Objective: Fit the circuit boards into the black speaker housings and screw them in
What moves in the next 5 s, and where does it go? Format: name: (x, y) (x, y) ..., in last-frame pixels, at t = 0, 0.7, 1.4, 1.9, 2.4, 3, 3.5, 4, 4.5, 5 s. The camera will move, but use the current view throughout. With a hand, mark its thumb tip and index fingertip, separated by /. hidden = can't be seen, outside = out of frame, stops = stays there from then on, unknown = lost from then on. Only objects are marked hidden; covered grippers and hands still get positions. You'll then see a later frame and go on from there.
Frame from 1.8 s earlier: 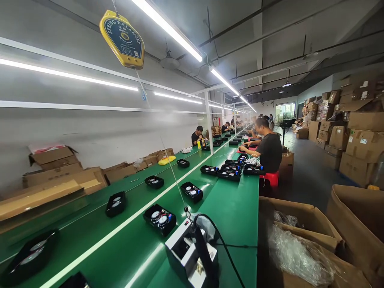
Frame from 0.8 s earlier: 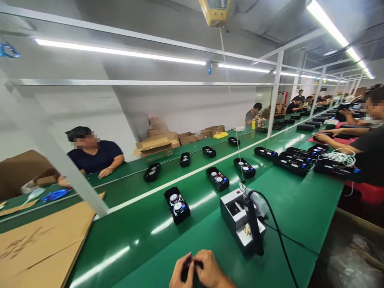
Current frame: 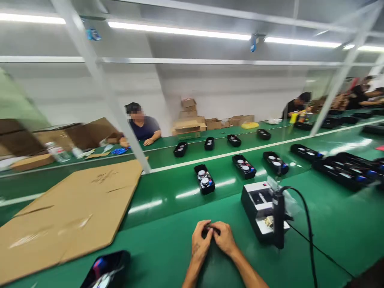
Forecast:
black speaker housing: (106, 273) outside (210, 283) (223, 282) (221, 284) (220, 274) (223, 277) (224, 278) (219, 262) (218, 259)
green circuit board: hidden (104, 280) (202, 255) (207, 265) (212, 258) outside outside outside hidden hidden
left hand: (213, 226)/(212, 222) outside (172, 277)/(168, 262) (200, 273)/(202, 264) (196, 277)/(197, 267) outside outside outside (212, 278)/(207, 261) (212, 278)/(208, 259)
right hand: (214, 231)/(208, 230) (214, 234)/(210, 235) (223, 268)/(204, 256) (231, 235)/(224, 234) (214, 258)/(207, 253) outside outside outside (217, 279)/(211, 267) (216, 275)/(212, 266)

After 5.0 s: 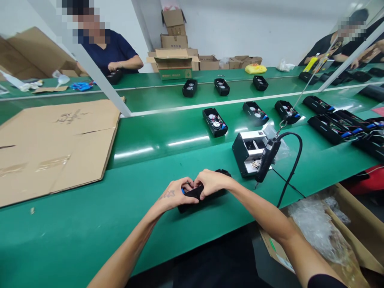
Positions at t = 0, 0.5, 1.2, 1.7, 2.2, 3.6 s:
black speaker housing: (203, 190) (205, 191) (206, 200) (206, 199) (213, 193) (212, 193)
green circuit board: hidden hidden (213, 208) (212, 207) (219, 201) (216, 203)
black hanging electric screwdriver: (268, 160) (268, 160) (268, 159) (303, 166) (275, 159) (252, 205)
left hand: (198, 202)/(194, 190) (199, 204)/(193, 192) (201, 215)/(202, 215) (203, 212)/(205, 213) (209, 205)/(209, 204) (210, 205)/(209, 206)
right hand: (201, 200)/(198, 195) (200, 204)/(201, 198) (265, 159)/(275, 151) (281, 157)/(286, 157) (259, 158)/(265, 160) (225, 198)/(232, 194)

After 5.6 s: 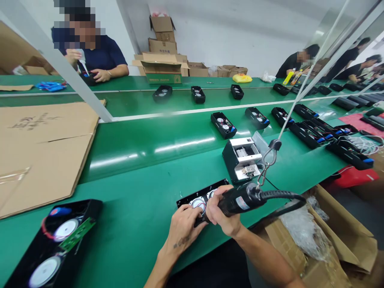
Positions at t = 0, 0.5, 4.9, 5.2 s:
black speaker housing: (203, 202) (205, 202) (201, 125) (201, 125)
black speaker housing: (55, 246) (55, 246) (142, 219) (189, 207)
green circuit board: (77, 234) (77, 234) (153, 204) (202, 193)
black hanging electric screwdriver: (236, 201) (247, 201) (258, 168) (258, 168)
left hand: (207, 217)/(203, 216) (203, 216)/(207, 217) (127, 220)/(131, 218) (171, 209)/(172, 204)
right hand: (209, 207)/(215, 196) (219, 204)/(225, 194) (202, 220)/(199, 210) (192, 221)/(195, 197)

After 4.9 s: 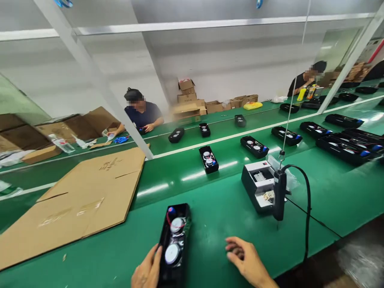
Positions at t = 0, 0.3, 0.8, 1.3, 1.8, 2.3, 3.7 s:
black speaker housing: (174, 243) (211, 234) (229, 247) (231, 243) (230, 242) (232, 244) (229, 228)
green circuit board: (182, 230) (224, 220) (222, 224) (219, 223) (229, 259) (228, 261) hidden
left hand: (163, 244)/(165, 244) (198, 237)/(198, 232) (211, 257)/(209, 244) (216, 251)/(215, 252) (220, 262)/(218, 251) (216, 266)/(228, 255) (223, 241)/(221, 224)
right hand: (228, 252)/(225, 241) (218, 252)/(220, 225) (243, 226)/(227, 230) (221, 231)/(213, 219) (238, 256)/(226, 258) (242, 267)/(233, 268) (223, 240)/(221, 233)

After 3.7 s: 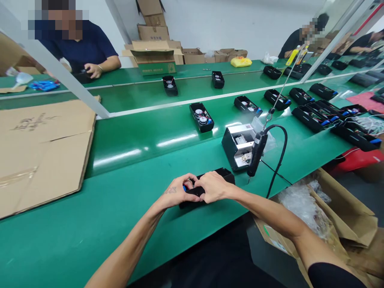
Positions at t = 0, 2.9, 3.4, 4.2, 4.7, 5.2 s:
black speaker housing: (206, 187) (214, 191) (213, 191) (212, 191) (214, 191) (209, 195)
black hanging electric screwdriver: (257, 154) hidden (237, 197) (234, 194) (247, 198) (262, 202)
left hand: (199, 199)/(197, 185) (206, 207)/(213, 202) (207, 206)/(212, 203) (206, 206)/(211, 203) (208, 209)/(212, 208) (199, 210)/(203, 204)

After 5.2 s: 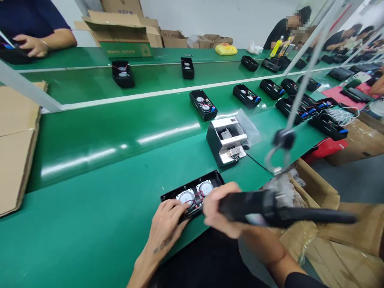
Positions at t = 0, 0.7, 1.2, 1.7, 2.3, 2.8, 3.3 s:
black speaker housing: (193, 197) (186, 198) stops
black hanging electric screwdriver: (247, 208) (262, 174) (266, 173) (270, 172) (279, 139) (271, 154) (250, 187)
left hand: (182, 215)/(186, 208) (198, 207)/(195, 205) (195, 209)/(195, 207) (197, 208)/(197, 205) (203, 202)/(202, 198) (206, 201)/(201, 203) (206, 200)/(201, 206)
right hand: (207, 217)/(217, 198) (237, 173)/(242, 167) unknown

